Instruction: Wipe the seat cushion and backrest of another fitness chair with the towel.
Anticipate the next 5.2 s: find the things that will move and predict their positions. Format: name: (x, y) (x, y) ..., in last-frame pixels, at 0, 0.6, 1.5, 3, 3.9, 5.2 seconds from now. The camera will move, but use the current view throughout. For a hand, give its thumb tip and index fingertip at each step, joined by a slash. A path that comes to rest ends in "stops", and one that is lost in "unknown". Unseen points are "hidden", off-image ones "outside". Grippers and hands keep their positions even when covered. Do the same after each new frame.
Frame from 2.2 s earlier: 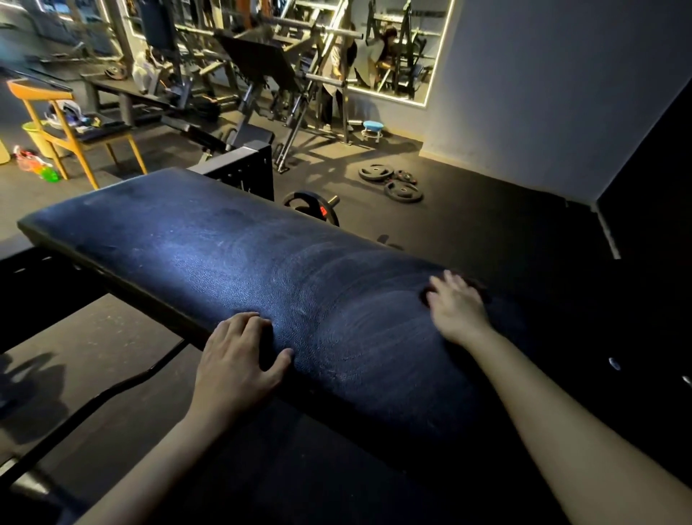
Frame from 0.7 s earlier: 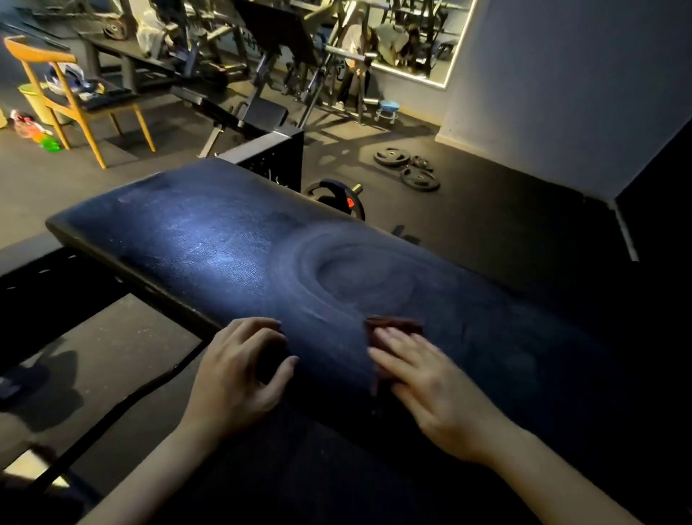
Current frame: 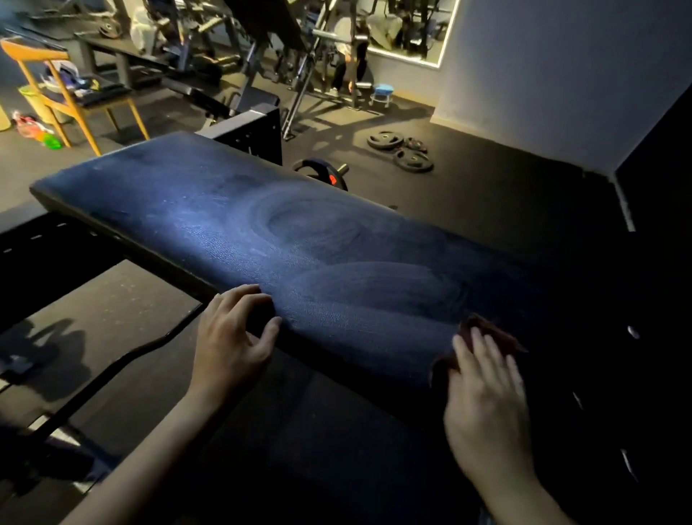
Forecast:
dark red towel: (474, 346) (483, 376) (450, 385) (576, 343) (539, 360) (574, 302)
left hand: (279, 319)/(271, 306) (302, 326)/(303, 311) (397, 375)/(393, 352) (566, 360)/(570, 335) (487, 358)/(456, 343) (477, 361)/(463, 343)
right hand: (462, 378)/(464, 347) (461, 416)/(469, 379) (411, 399)/(441, 344) (607, 358)/(577, 330) (558, 387)/(534, 341) (586, 311)/(586, 284)

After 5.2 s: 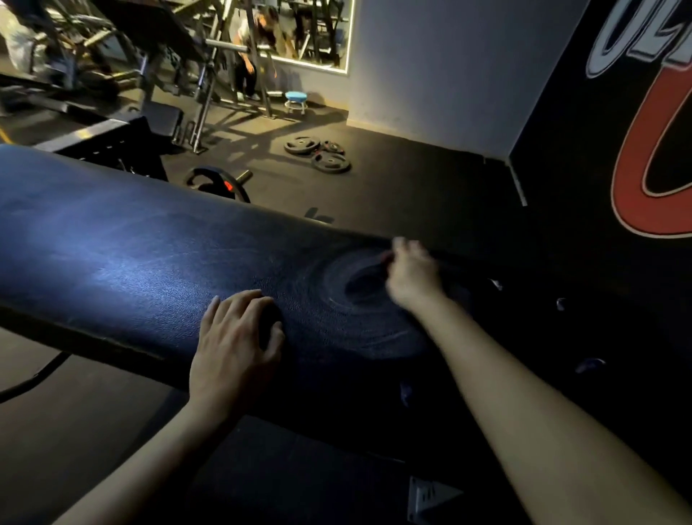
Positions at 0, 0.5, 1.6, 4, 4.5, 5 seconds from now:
dark red towel: (391, 261) (406, 267) (310, 389) (454, 288) (475, 280) (476, 278)
right hand: (398, 267)/(401, 243) (413, 276)/(415, 264) (338, 403)/(336, 350) (471, 300)/(465, 282) (492, 291)/(488, 275) (487, 284)/(482, 268)

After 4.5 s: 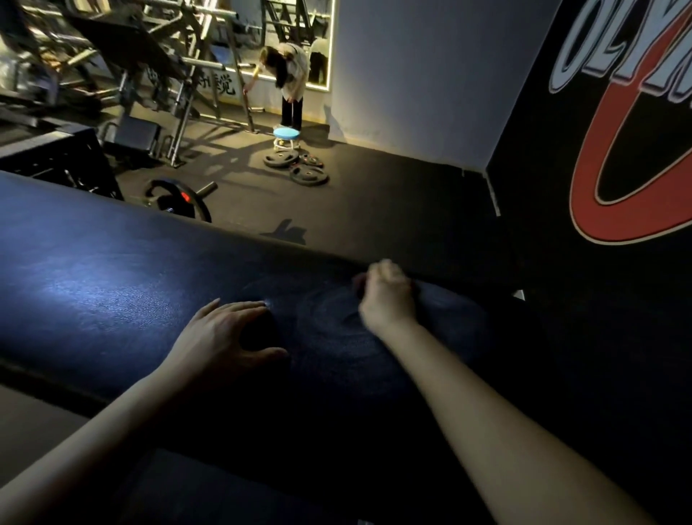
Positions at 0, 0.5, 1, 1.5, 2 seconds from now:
dark red towel: (362, 283) (367, 281) (342, 288) (324, 287) (348, 343)
right hand: (375, 293)/(377, 278) (374, 286)/(375, 272) (350, 279)/(341, 256) (333, 280)/(319, 259) (368, 338)/(333, 317)

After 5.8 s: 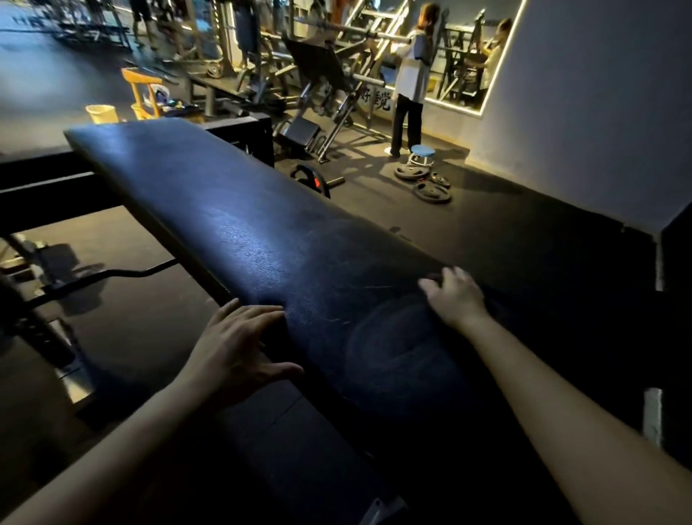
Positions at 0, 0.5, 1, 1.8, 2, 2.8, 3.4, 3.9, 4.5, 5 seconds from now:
dark red towel: hidden hidden hidden hidden hidden hidden hidden (469, 386) (381, 453) (350, 429)
right hand: (421, 280)/(440, 278) (416, 277)/(427, 268) (389, 247)/(400, 240) (336, 265)/(336, 252) (296, 228)/(305, 219) (260, 268)/(262, 261) (343, 284)/(348, 274) (455, 395)/(466, 381) (365, 464)/(374, 428) (342, 457)/(334, 418)

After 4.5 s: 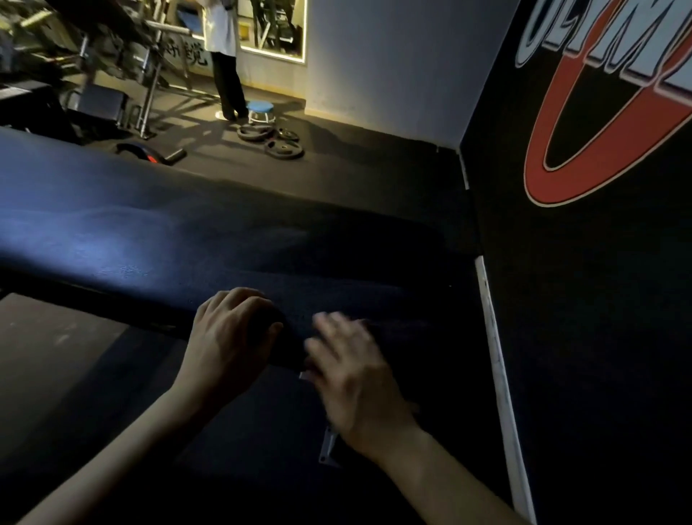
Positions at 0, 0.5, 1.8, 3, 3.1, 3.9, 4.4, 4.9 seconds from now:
dark red towel: (322, 357) (291, 352) (382, 362) (118, 334) (85, 323) outside outside outside
left hand: (274, 332)/(275, 319) (232, 356)/(225, 322) (324, 359)/(297, 328) (99, 323)/(97, 330) (59, 309)/(56, 315) unknown
right hand: (312, 370)/(309, 343) (293, 375)/(274, 351) (374, 397)/(362, 369) (119, 318)/(119, 312) (98, 310)/(100, 301) outside outside outside

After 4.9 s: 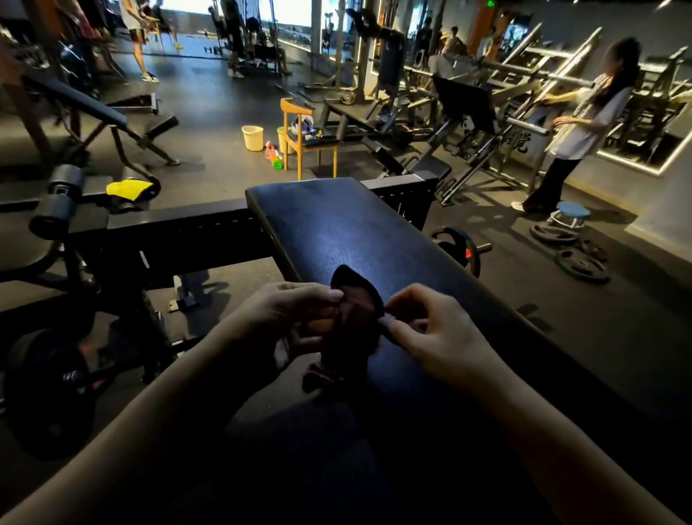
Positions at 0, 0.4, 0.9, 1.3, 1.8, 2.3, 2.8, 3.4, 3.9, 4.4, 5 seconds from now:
dark red towel: (348, 327) (272, 256) (213, 254) (231, 280) (240, 274) (234, 279) (212, 254) (227, 274) (199, 260) (194, 262) (218, 264)
left hand: (347, 298)/(347, 302) (258, 223)/(267, 231) (219, 208)/(218, 215) (224, 233)/(228, 242) (224, 269)/(249, 280) (215, 278)/(241, 276) (182, 234)/(185, 211) (202, 243)/(201, 253) (193, 245)/(203, 256) (183, 232)/(201, 237) (211, 275)/(219, 258)
right hand: (381, 315)/(383, 312) (282, 239)/(276, 245) (230, 236)/(237, 239) (230, 243)/(226, 250) (242, 237)/(248, 234) (248, 243)/(250, 233) (254, 233)/(259, 230) (269, 250)/(277, 245) (212, 266)/(196, 258) (204, 261)/(205, 260) (228, 257)/(234, 240)

